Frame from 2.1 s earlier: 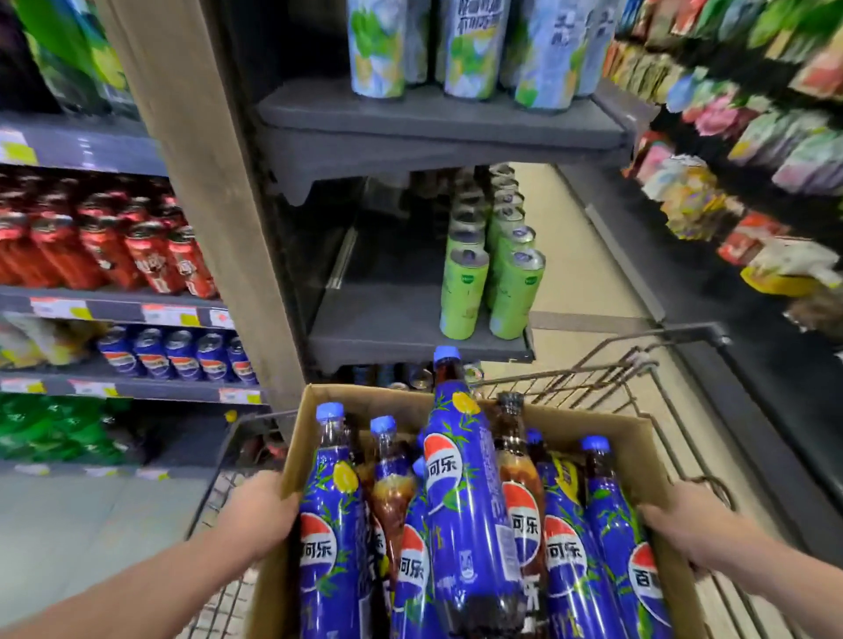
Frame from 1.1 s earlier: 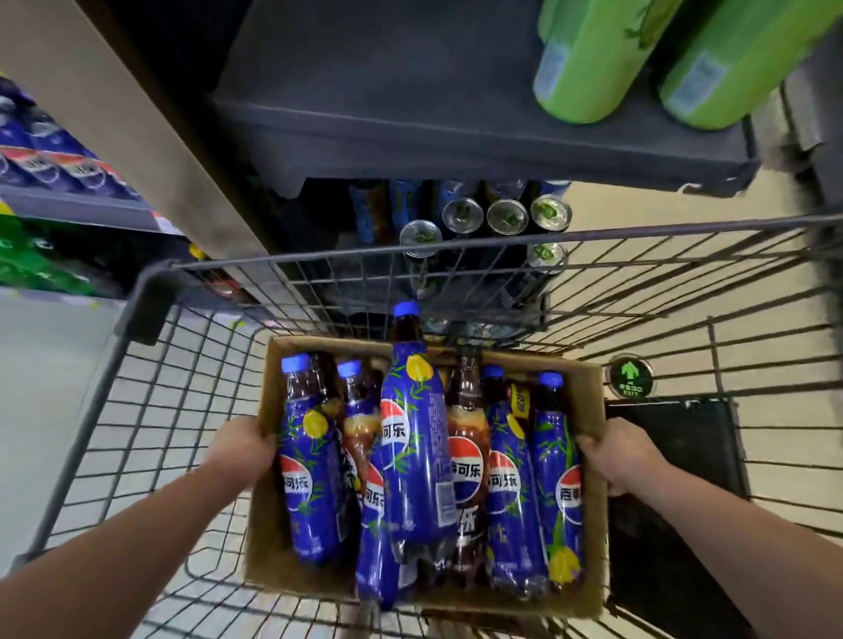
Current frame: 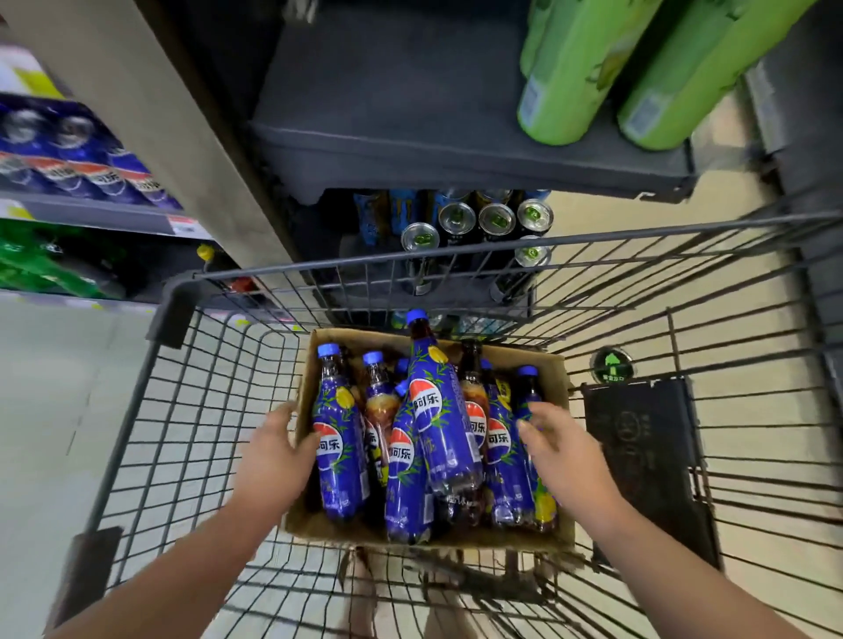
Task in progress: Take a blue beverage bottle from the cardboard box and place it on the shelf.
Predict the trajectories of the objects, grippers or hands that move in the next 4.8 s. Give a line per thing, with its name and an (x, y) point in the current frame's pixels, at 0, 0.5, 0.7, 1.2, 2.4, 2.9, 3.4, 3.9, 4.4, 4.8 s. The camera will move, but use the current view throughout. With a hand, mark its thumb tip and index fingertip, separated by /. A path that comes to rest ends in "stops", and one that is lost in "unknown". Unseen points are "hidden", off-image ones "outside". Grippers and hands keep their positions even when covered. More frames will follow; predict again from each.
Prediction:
blue Pepsi bottle: (441, 408) (437, 405) (436, 407) (479, 461) hidden hidden hidden hidden hidden hidden
left hand: (320, 432)/(297, 402) (359, 462)/(322, 429) (361, 458)/(331, 435) (379, 451)/(338, 445) unknown
right hand: (518, 422)/(524, 402) (403, 424)/(455, 403) (402, 432)/(446, 403) (445, 497)/(488, 455) unknown

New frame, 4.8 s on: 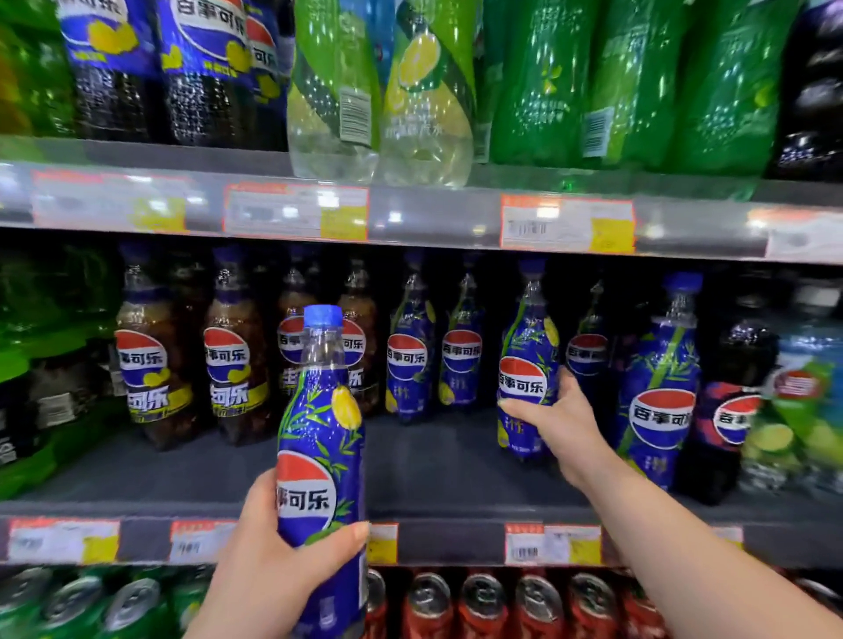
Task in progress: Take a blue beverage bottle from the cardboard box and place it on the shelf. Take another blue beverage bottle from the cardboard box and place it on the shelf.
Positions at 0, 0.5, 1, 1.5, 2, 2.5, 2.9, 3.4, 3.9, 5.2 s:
blue Pepsi bottle: (321, 481) (371, 456) (389, 422) (445, 362) (462, 360) stops
left hand: (379, 544)/(323, 472) (423, 505)/(365, 445) (442, 474)/(385, 418) (481, 393)/(434, 353) (504, 408)/(441, 358) (491, 417)/(436, 356) (476, 414)/(441, 377) outside unknown
right hand: (498, 407)/(522, 368) (501, 420)/(542, 380) (511, 416)/(553, 372) (529, 452)/(545, 386) (537, 466)/(544, 410) (538, 454)/(546, 404) (551, 468)/(547, 412) outside unknown

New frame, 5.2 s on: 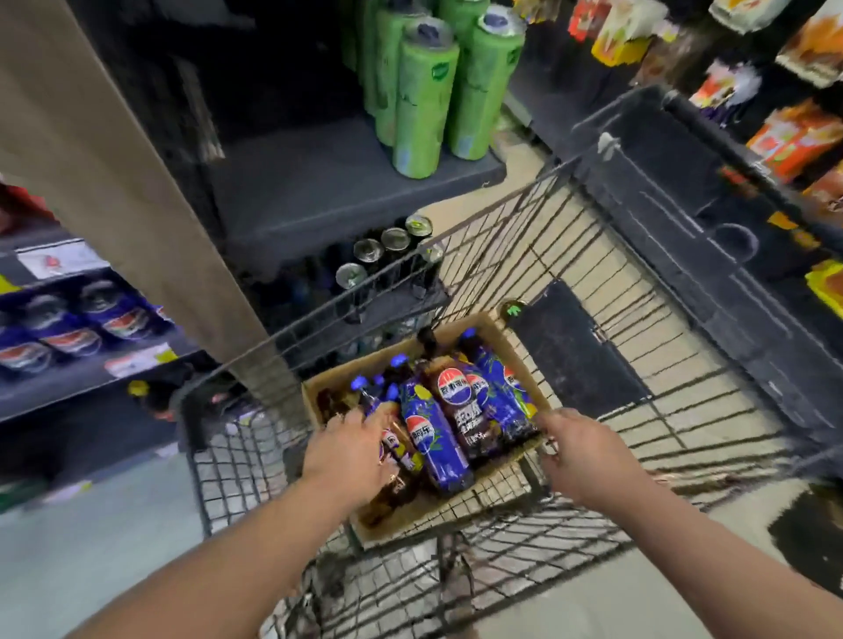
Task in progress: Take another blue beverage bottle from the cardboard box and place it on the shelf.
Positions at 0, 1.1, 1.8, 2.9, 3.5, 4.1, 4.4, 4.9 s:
blue Pepsi bottle: (428, 428) (428, 430) (425, 430) (286, 515) hidden hidden hidden hidden
blue Pepsi bottle: (490, 395) (483, 392) (488, 402) (453, 373) hidden hidden hidden hidden
left hand: (397, 456)/(378, 406) (461, 448)/(428, 449) (462, 443)/(429, 443) (380, 563)/(300, 511) unknown
right hand: (536, 449)/(528, 414) (480, 405)/(493, 391) (475, 404)/(494, 403) (451, 440)/(454, 386) unknown

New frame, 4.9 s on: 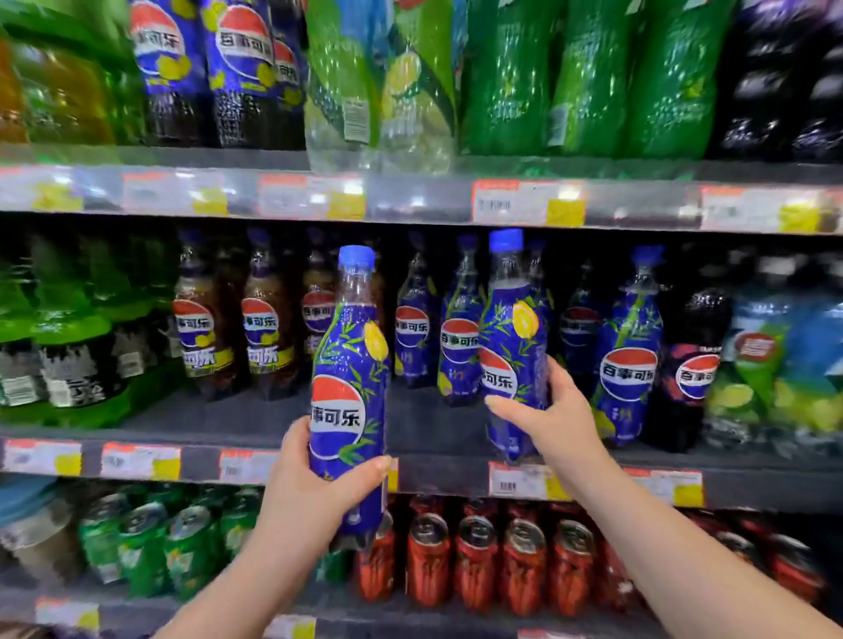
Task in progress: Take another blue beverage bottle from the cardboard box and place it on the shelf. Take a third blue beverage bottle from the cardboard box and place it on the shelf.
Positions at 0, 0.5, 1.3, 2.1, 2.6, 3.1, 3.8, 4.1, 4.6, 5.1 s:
blue Pepsi bottle: (349, 402) (377, 354) (410, 342) (464, 334) (463, 336) (463, 338) (462, 339) (463, 338) (457, 336) hidden
blue Pepsi bottle: (512, 353) (530, 342) (533, 343) (532, 338) (534, 339) (538, 341) (533, 343) (534, 341) (525, 339) hidden
left hand: (392, 473)/(353, 425) (404, 412)/(377, 372) (446, 397)/(408, 354) (495, 409)/(449, 359) (488, 411)/(445, 357) (486, 410)/(444, 352) (488, 409)/(442, 351) (488, 405)/(433, 341) (516, 505)/(506, 485) outside
right hand: (485, 403)/(510, 358) (510, 380)/(549, 347) (516, 385)/(555, 350) (515, 413)/(544, 368) (516, 407)/(546, 366) (516, 401)/(546, 365) (519, 405)/(541, 365) (520, 410)/(556, 363) (595, 522)/(625, 473) unknown

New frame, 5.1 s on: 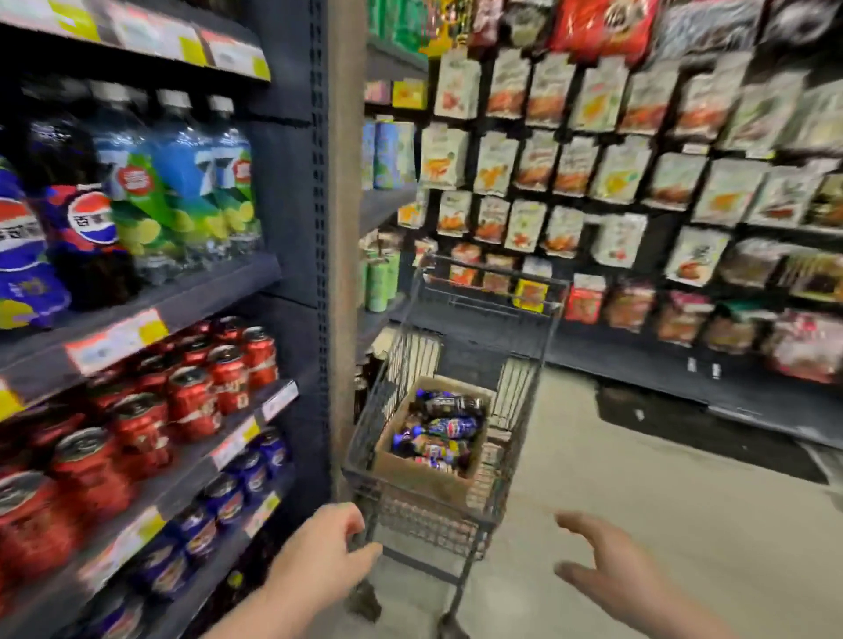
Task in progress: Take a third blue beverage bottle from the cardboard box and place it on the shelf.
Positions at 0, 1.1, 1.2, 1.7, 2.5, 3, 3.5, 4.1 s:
blue Pepsi bottle: hidden (452, 397) (452, 397) (452, 397) (450, 397) (450, 404) (454, 388) (455, 372)
left hand: (386, 543)/(361, 541) (507, 429)/(488, 420) (501, 411)/(483, 406) (469, 412)/(450, 414) (448, 407)/(440, 435) (445, 421)/(437, 443) (446, 423)/(438, 443) (452, 408)/(445, 424)
right hand: (544, 562)/(539, 508) (586, 390)/(568, 377) (567, 379)/(551, 368) (485, 380)/(471, 381) (458, 399)/(446, 388) (448, 402)/(445, 401) (452, 391)/(447, 388) (454, 377)/(444, 367)

